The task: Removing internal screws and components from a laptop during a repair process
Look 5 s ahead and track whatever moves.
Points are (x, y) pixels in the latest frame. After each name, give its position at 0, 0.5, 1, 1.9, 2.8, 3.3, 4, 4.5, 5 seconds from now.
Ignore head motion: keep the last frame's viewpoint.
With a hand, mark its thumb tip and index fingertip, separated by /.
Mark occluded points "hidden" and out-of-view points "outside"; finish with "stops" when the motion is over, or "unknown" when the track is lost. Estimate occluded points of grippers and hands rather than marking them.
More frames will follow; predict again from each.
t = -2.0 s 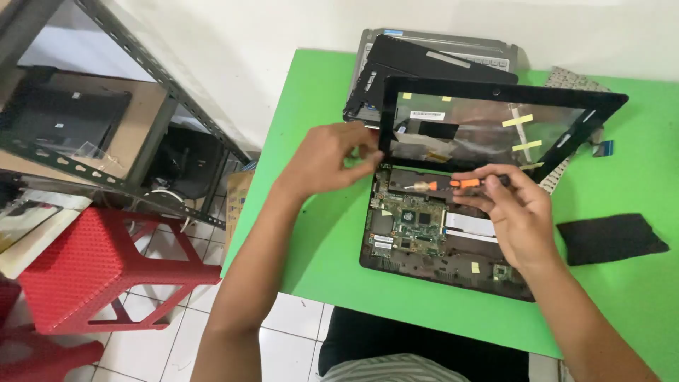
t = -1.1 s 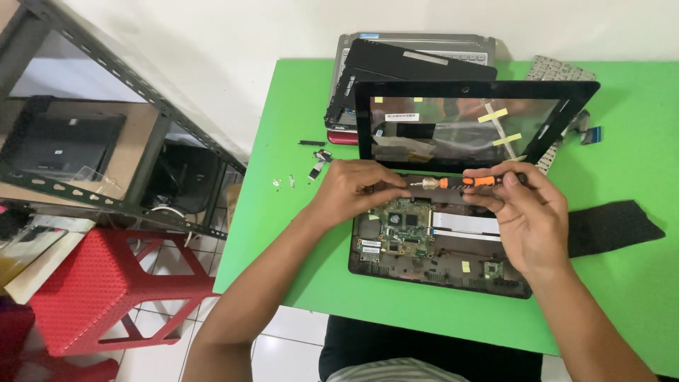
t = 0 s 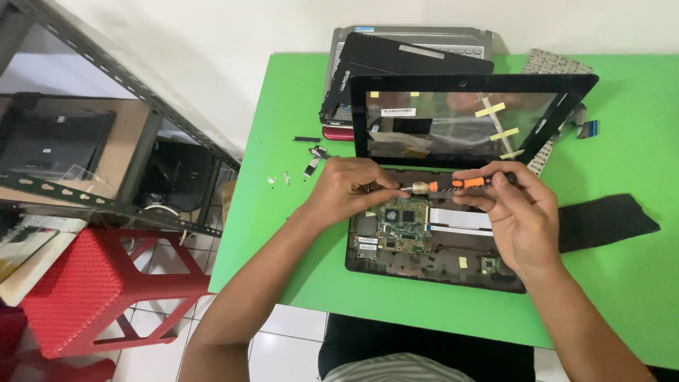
orange and black screwdriver: (458, 184) (456, 183) (464, 183) (545, 182) (510, 201) (504, 204) (564, 176) (551, 178) (565, 185)
left hand: (403, 198)/(396, 193) (404, 193)/(395, 191) (414, 201)/(408, 194) (416, 203)/(408, 203) (414, 206)/(409, 202) (344, 139)/(341, 146) (382, 172)/(375, 175) (388, 178)/(382, 180) (437, 195)/(438, 187)
right hand: (495, 181)/(482, 176) (490, 179)/(478, 176) (500, 172)/(486, 168) (566, 149)/(549, 154) (508, 168)/(502, 172) (507, 172)/(497, 175) (593, 153)/(583, 153) (574, 156)/(564, 158) (590, 151)/(576, 157)

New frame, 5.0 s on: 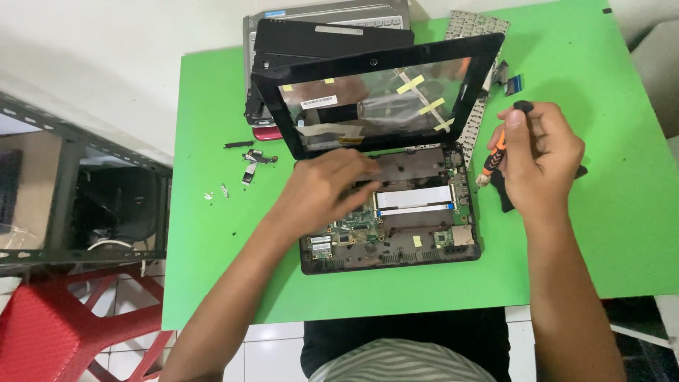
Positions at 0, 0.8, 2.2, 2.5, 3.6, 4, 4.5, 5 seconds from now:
orange and black screwdriver: (498, 150) (499, 132) (479, 136) (475, 143) (473, 141) (474, 138) (474, 138) (479, 136)
left hand: (377, 184)/(377, 175) (439, 168)/(433, 180) (432, 196)/(457, 175) stops
right hand: (514, 112)/(503, 120) (527, 106)/(513, 112) (489, 123)/(493, 117) (473, 132)/(490, 130) (480, 126)/(483, 105) (480, 126)/(483, 99) (479, 124)/(482, 108) (504, 117)/(490, 90)

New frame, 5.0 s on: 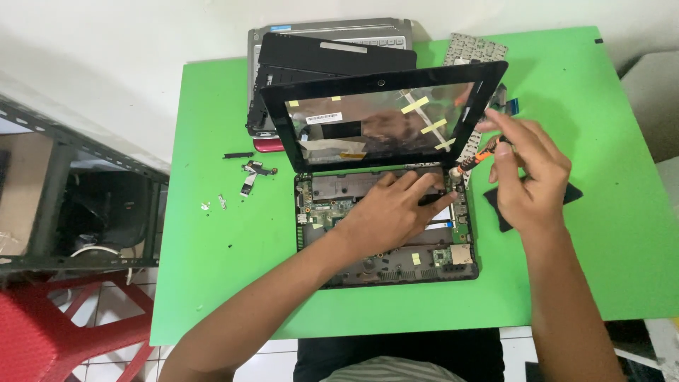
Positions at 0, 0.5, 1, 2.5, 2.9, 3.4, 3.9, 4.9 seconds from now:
orange and black screwdriver: (478, 158) (473, 157) (474, 156) (511, 146) (517, 145) (507, 154) (483, 164) (440, 182)
left hand: (429, 216)/(454, 194) (428, 215)/(454, 194) (427, 215)/(454, 194) (425, 205)/(446, 173) (425, 200)/(442, 181) (411, 215)/(422, 162) (216, 264)/(214, 253) (370, 206)/(370, 192)
right hand: (503, 141)/(490, 114) (477, 143)/(484, 121) (482, 144)/(480, 123) (529, 134)/(543, 109) (537, 130)/(549, 106) (528, 135)/(541, 114) (501, 160)/(493, 165) (464, 167)/(467, 153)

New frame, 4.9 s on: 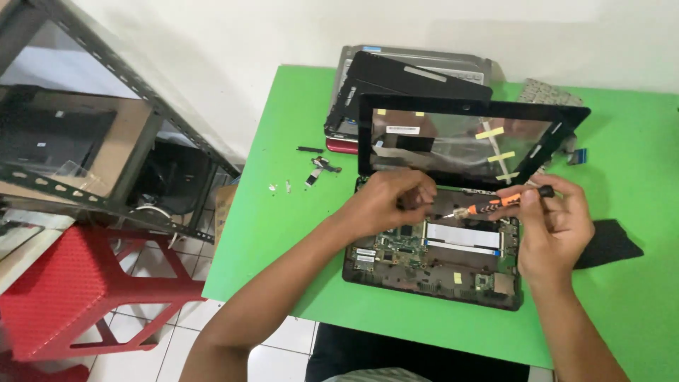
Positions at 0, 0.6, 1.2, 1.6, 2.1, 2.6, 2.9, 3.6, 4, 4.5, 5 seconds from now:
orange and black screwdriver: (501, 203) (485, 206) (481, 208) (473, 211) (465, 217) (462, 221) (460, 220) (488, 202) stops
left hand: (429, 212)/(432, 198) (418, 214)/(432, 197) (418, 218)/(432, 202) (416, 219)/(432, 201) (415, 220)/(432, 204) (412, 219)/(431, 206) (414, 218)/(431, 202) (425, 213)/(435, 193) (432, 212)/(426, 199) stops
right hand: (529, 193)/(534, 181) (516, 200)/(525, 194) (509, 203)/(519, 195) (497, 206)/(505, 198) (492, 218)/(494, 209) (487, 227)/(485, 213) (485, 225)/(485, 212) (516, 195)/(521, 182) (526, 193)/(528, 181) (527, 195)/(530, 180) (523, 195)/(523, 183)

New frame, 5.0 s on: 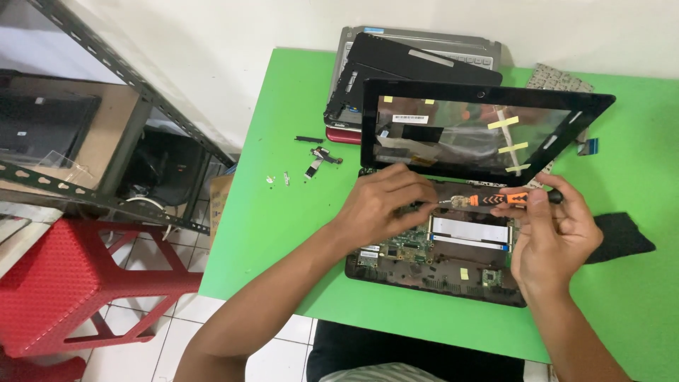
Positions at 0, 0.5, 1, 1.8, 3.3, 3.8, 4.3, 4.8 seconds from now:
orange and black screwdriver: (501, 199) (494, 196) (460, 172) (380, 151) (373, 158) stops
left hand: (437, 206)/(435, 203) (431, 202)/(432, 201) (361, 145)/(356, 147) (360, 149)/(358, 153) (364, 157)/(359, 161) (364, 158)/(358, 163) (363, 153)/(358, 167) (358, 174)/(372, 171)
right hand: (535, 191)/(535, 178) (526, 188)/(528, 175) (483, 161)/(491, 146) (383, 152)/(377, 124) (374, 161)/(367, 135) (375, 163)/(367, 138) (380, 156)/(368, 123) (372, 163)/(365, 136)

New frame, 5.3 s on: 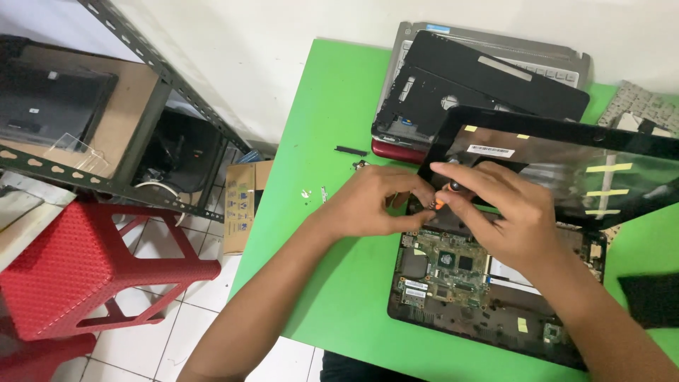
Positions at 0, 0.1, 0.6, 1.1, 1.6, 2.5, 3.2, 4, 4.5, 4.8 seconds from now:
orange and black screwdriver: (445, 197) (442, 198) (436, 196) (437, 197) (434, 202) (432, 201) (435, 204) (432, 200) (454, 197) (490, 185)
right hand: (442, 194)/(440, 168) (441, 202)/(434, 170) (444, 197)/(430, 165) (436, 196)/(429, 165) (432, 201)/(420, 181) (436, 200)/(422, 177) (434, 200)/(431, 185) (436, 202)/(426, 173) (461, 184)/(458, 162) (513, 165)/(509, 146)

